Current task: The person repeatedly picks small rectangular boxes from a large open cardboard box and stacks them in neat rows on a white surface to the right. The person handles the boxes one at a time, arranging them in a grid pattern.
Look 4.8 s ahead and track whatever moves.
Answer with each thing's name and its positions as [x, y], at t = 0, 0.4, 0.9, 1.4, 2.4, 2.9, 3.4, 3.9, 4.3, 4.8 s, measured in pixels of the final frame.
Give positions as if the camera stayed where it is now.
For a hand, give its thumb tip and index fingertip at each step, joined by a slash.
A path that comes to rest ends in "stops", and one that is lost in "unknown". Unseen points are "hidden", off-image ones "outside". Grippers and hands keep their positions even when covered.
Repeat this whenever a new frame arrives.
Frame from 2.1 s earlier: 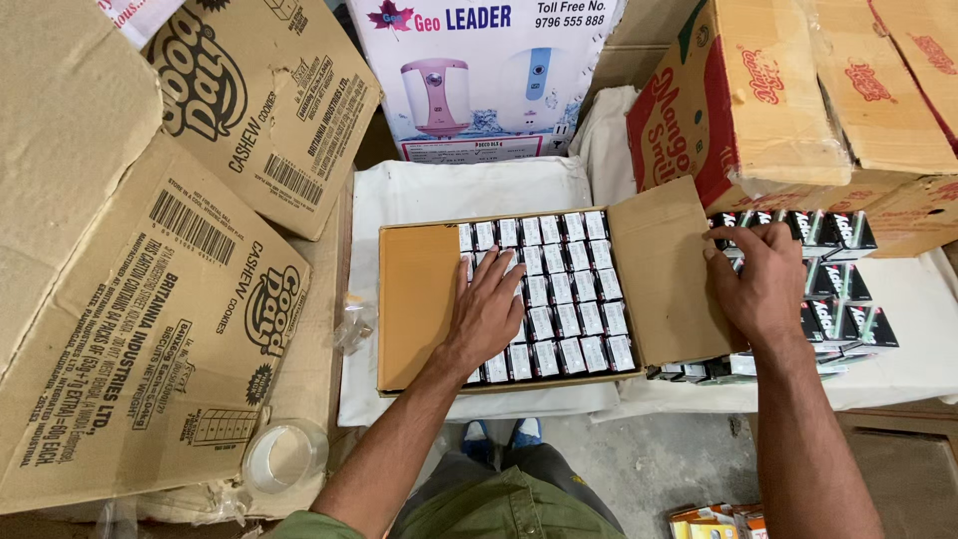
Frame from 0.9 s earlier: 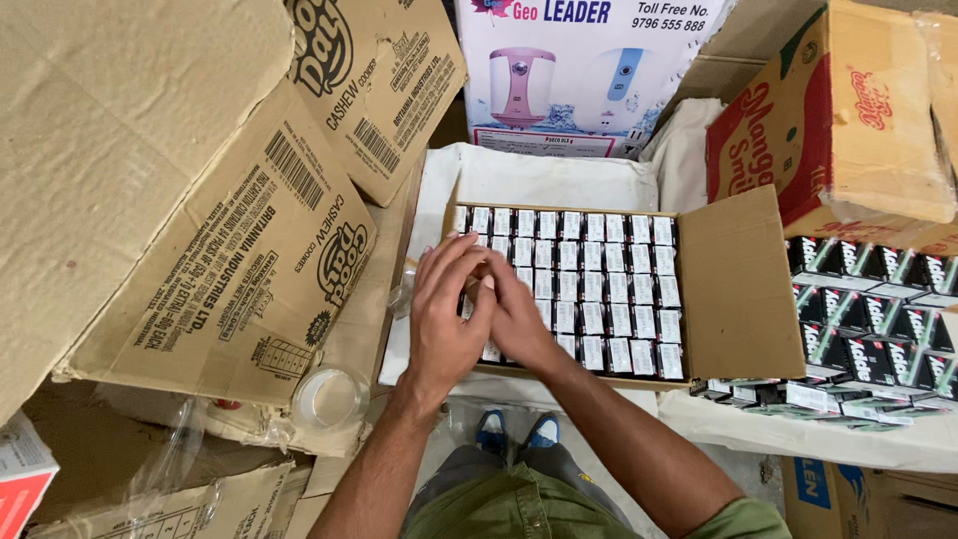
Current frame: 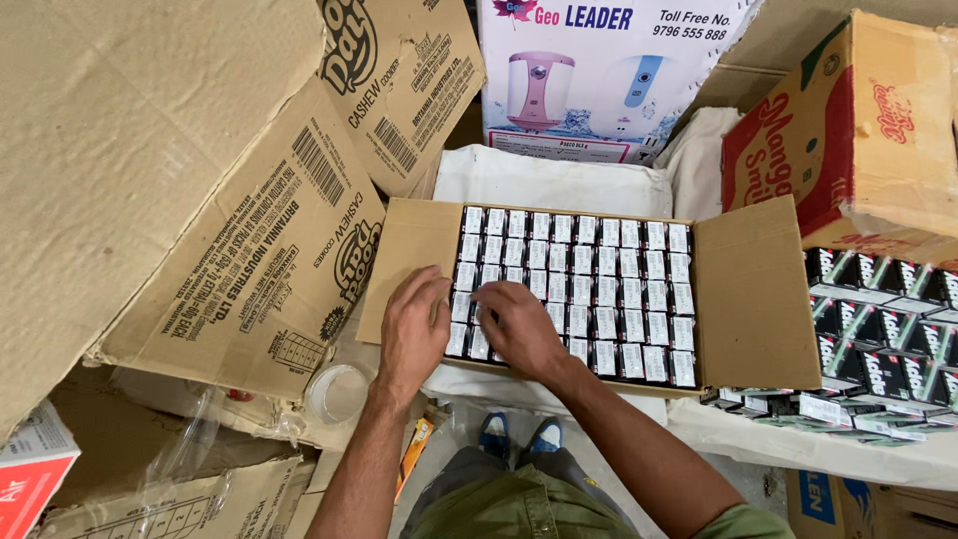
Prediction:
small black box with white label: [455, 340] [454, 337] [450, 342] [452, 343] [451, 342] [456, 345] [451, 294] [597, 296] [858, 362] outside
left hand: [443, 305]/[452, 283] [457, 352]/[450, 342] [442, 352]/[445, 338] [443, 355]/[442, 337] [438, 361]/[439, 336] [462, 355]/[442, 347] [454, 306]/[434, 299] [594, 301]/[577, 261] [845, 370]/[832, 314] outside
right hand: [478, 316]/[467, 300] [464, 336]/[462, 329] [456, 354]/[462, 323] [460, 338]/[466, 324] [459, 353]/[464, 327] [458, 335]/[461, 328] [462, 283]/[451, 288] [604, 316]/[617, 269] [856, 389]/[896, 335] outside

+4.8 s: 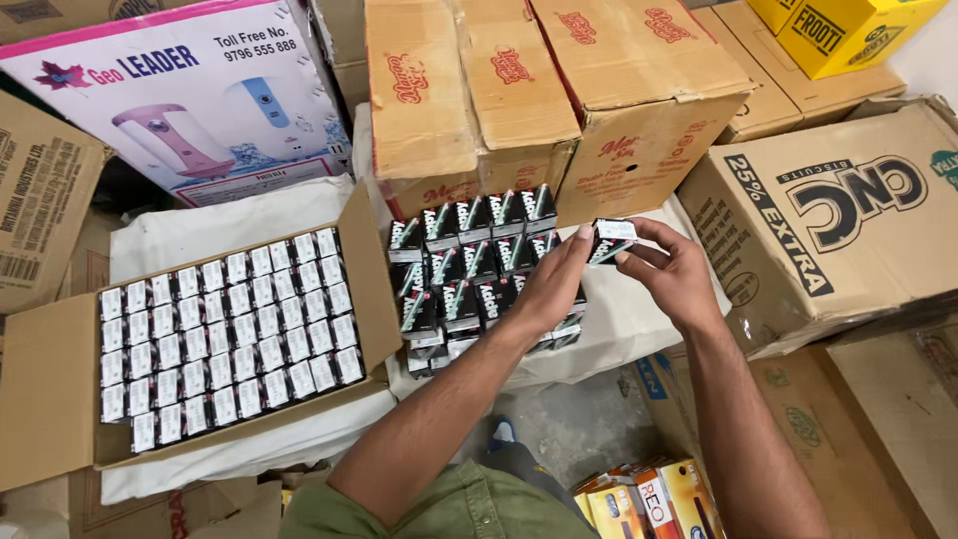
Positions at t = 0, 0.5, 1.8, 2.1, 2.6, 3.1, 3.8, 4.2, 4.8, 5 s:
small black box with white label: [612, 240] [584, 238] hidden hidden hidden hidden hidden hidden hidden hidden
small black box with white label: [144, 431] [144, 431] [144, 431] [144, 431] [155, 419] [140, 424] [163, 365] [349, 286] [614, 228] [601, 237]
left hand: [597, 222]/[602, 216] [580, 158]/[586, 189] [415, 276]/[418, 256] [216, 365]/[220, 353] [110, 447]/[107, 434] [90, 454]/[91, 460] [73, 406]/[62, 356] [299, 309]/[295, 270] [601, 231]/[610, 199] [595, 237]/[600, 204]
right hand: [614, 260]/[624, 223] [589, 253]/[588, 224] [447, 251]/[427, 225] [228, 362]/[200, 337] [133, 427]/[127, 415] [134, 426]/[130, 412] [159, 390]/[150, 333] [354, 318]/[354, 255] [622, 244]/[627, 207] [608, 256]/[608, 224]

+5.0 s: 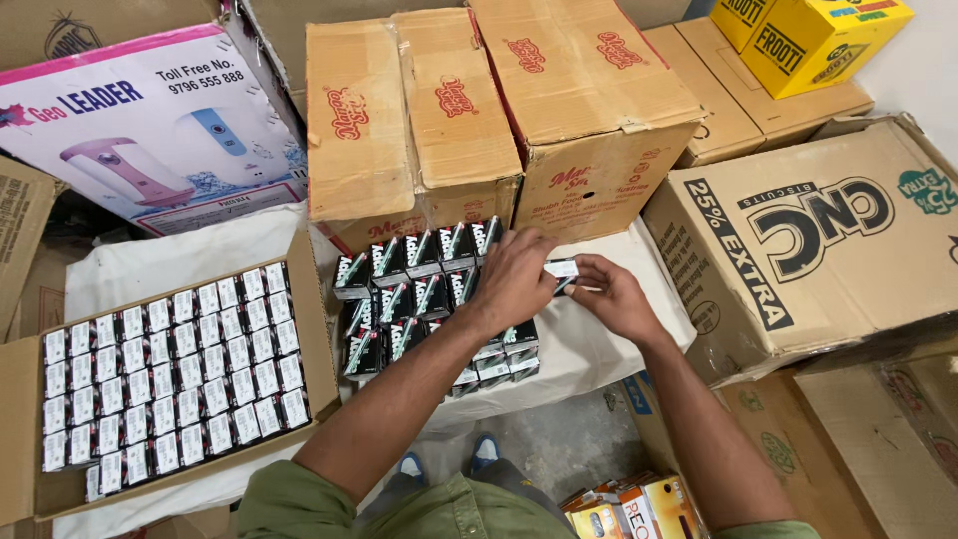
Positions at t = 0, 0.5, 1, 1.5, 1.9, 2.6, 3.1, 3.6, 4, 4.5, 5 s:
small black box with white label: [561, 274] [529, 279] [529, 276] [521, 277] stops
small black box with white label: [111, 473] [111, 473] [111, 473] [111, 473] [111, 473] [111, 473] [84, 477] [24, 484] [40, 461] [295, 347] [557, 288]
left hand: [548, 279]/[555, 243] [553, 309]/[544, 311] [549, 312]/[542, 318] [488, 351]/[501, 315] [355, 400]/[354, 362] [86, 486]/[66, 482] [84, 494]/[53, 491] outside outside/[4, 442] [278, 346]/[278, 312] [545, 288]/[544, 258]
right hand: [568, 293]/[568, 260] [542, 297]/[536, 270] [540, 303]/[542, 267] [530, 281]/[525, 263] [395, 324]/[382, 321] [94, 483]/[80, 468] [90, 480]/[85, 460] [70, 484]/[58, 459] [80, 448]/[81, 419] [330, 363]/[334, 298] [565, 303]/[573, 261]

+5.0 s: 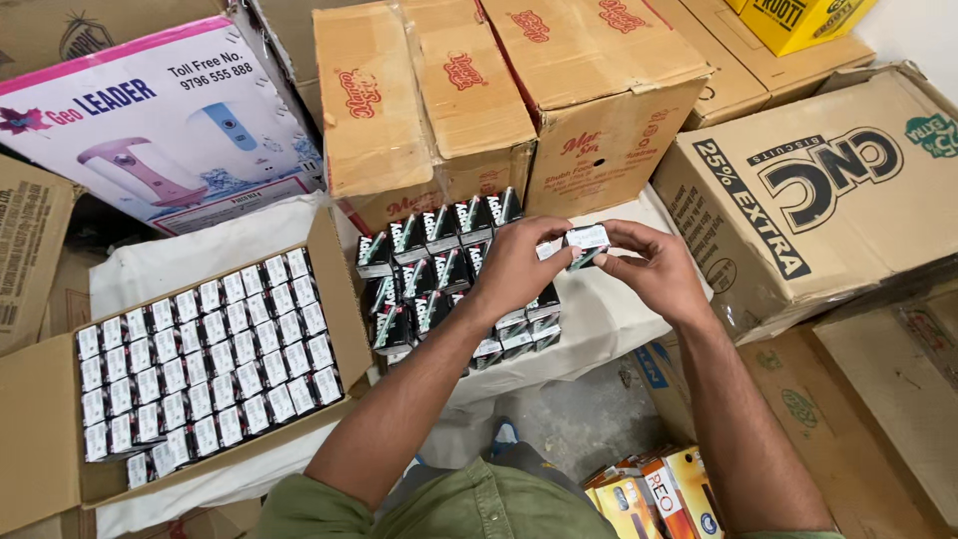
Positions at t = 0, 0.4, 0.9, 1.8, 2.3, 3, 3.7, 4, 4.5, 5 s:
small black box with white label: [585, 246] [572, 271] [557, 274] [546, 267] stops
small black box with white label: [178, 448] [178, 448] [178, 448] [178, 448] [178, 448] [169, 449] [160, 451] [138, 455] [167, 422] [434, 325]
left hand: [573, 247]/[570, 218] [566, 272]/[562, 266] [556, 274]/[555, 271] [537, 277]/[549, 256] [393, 330]/[398, 300] [151, 454]/[157, 439] [150, 470]/[130, 451] [109, 480]/[103, 460] [97, 447]/[86, 412] [402, 347]/[396, 313]
right hand: [592, 263]/[597, 222] [571, 287]/[568, 257] [556, 295]/[555, 266] [574, 278]/[570, 246] [426, 286]/[414, 270] [184, 432]/[173, 424] [171, 441]/[161, 428] [157, 457]/[138, 435] [175, 441]/[164, 390] [450, 348]/[454, 289]

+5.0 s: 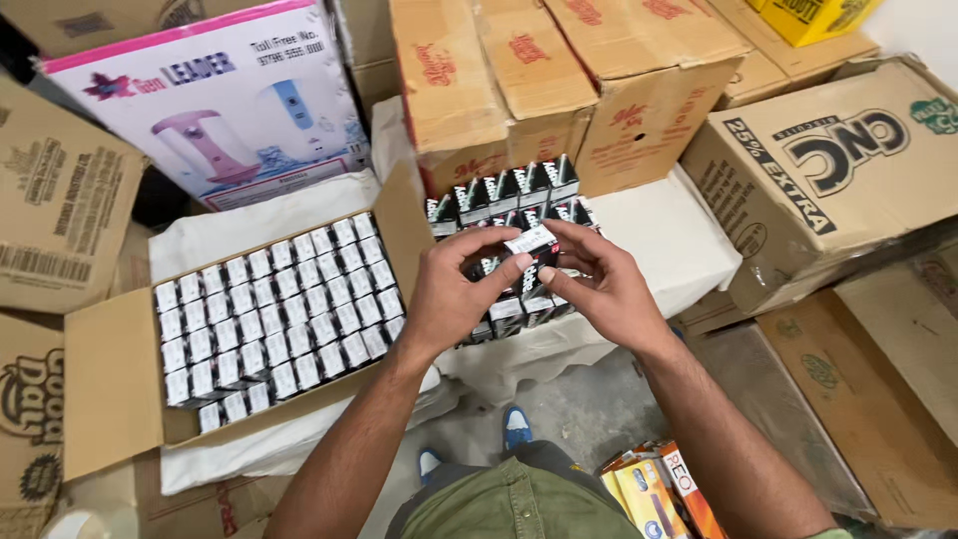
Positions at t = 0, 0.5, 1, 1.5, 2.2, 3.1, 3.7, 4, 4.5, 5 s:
small black box with white label: [533, 255] [647, 238] [606, 253] [605, 248] hidden hidden hidden hidden hidden hidden
small black box with white label: [284, 378] [284, 378] [284, 378] [284, 378] [284, 378] [284, 378] [274, 377] [267, 382] [238, 373] [316, 302]
left hand: [528, 256]/[518, 230] [648, 242]/[648, 225] [628, 280]/[609, 263] [629, 280]/[613, 258] [574, 244]/[585, 216] [257, 376]/[254, 351] [276, 390]/[253, 375] [262, 395]/[242, 382] [222, 381]/[227, 354] [294, 314]/[286, 286]
right hand: [548, 275]/[550, 224] [645, 253]/[653, 219] [614, 281]/[607, 250] [602, 273]/[599, 243] [590, 214]/[583, 187] [272, 359]/[255, 341] [283, 383]/[266, 366] [288, 384]/[266, 368] [255, 384]/[239, 349] [324, 318]/[320, 259]

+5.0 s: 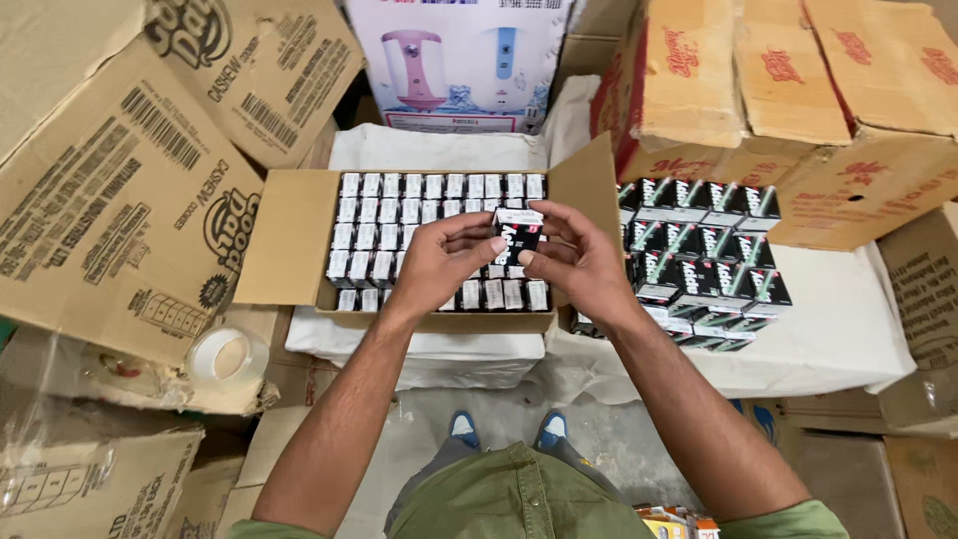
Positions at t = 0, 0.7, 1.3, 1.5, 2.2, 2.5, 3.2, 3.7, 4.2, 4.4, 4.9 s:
small black box with white label: [516, 238] [852, 271] [811, 335] [802, 329] [798, 318] [796, 318] [842, 319] hidden hidden hidden hidden
left hand: [504, 241]/[492, 214] [839, 290]/[831, 248] [810, 351]/[828, 316] [800, 331]/[812, 313] [790, 339]/[807, 318] [793, 341]/[810, 322] [829, 309]/[851, 269] [652, 250]/[662, 211] [453, 271]/[455, 249] [434, 289]/[434, 276] [451, 303]/[425, 315]
right hand: [524, 255]/[536, 201] [837, 290]/[862, 252] [805, 353]/[819, 323] [775, 350]/[787, 325] [763, 335]/[786, 308] [766, 331]/[781, 311] [840, 289]/[852, 258] [682, 246]/[688, 209] [490, 272]/[477, 251] [454, 293]/[447, 280] [443, 290]/[447, 274]

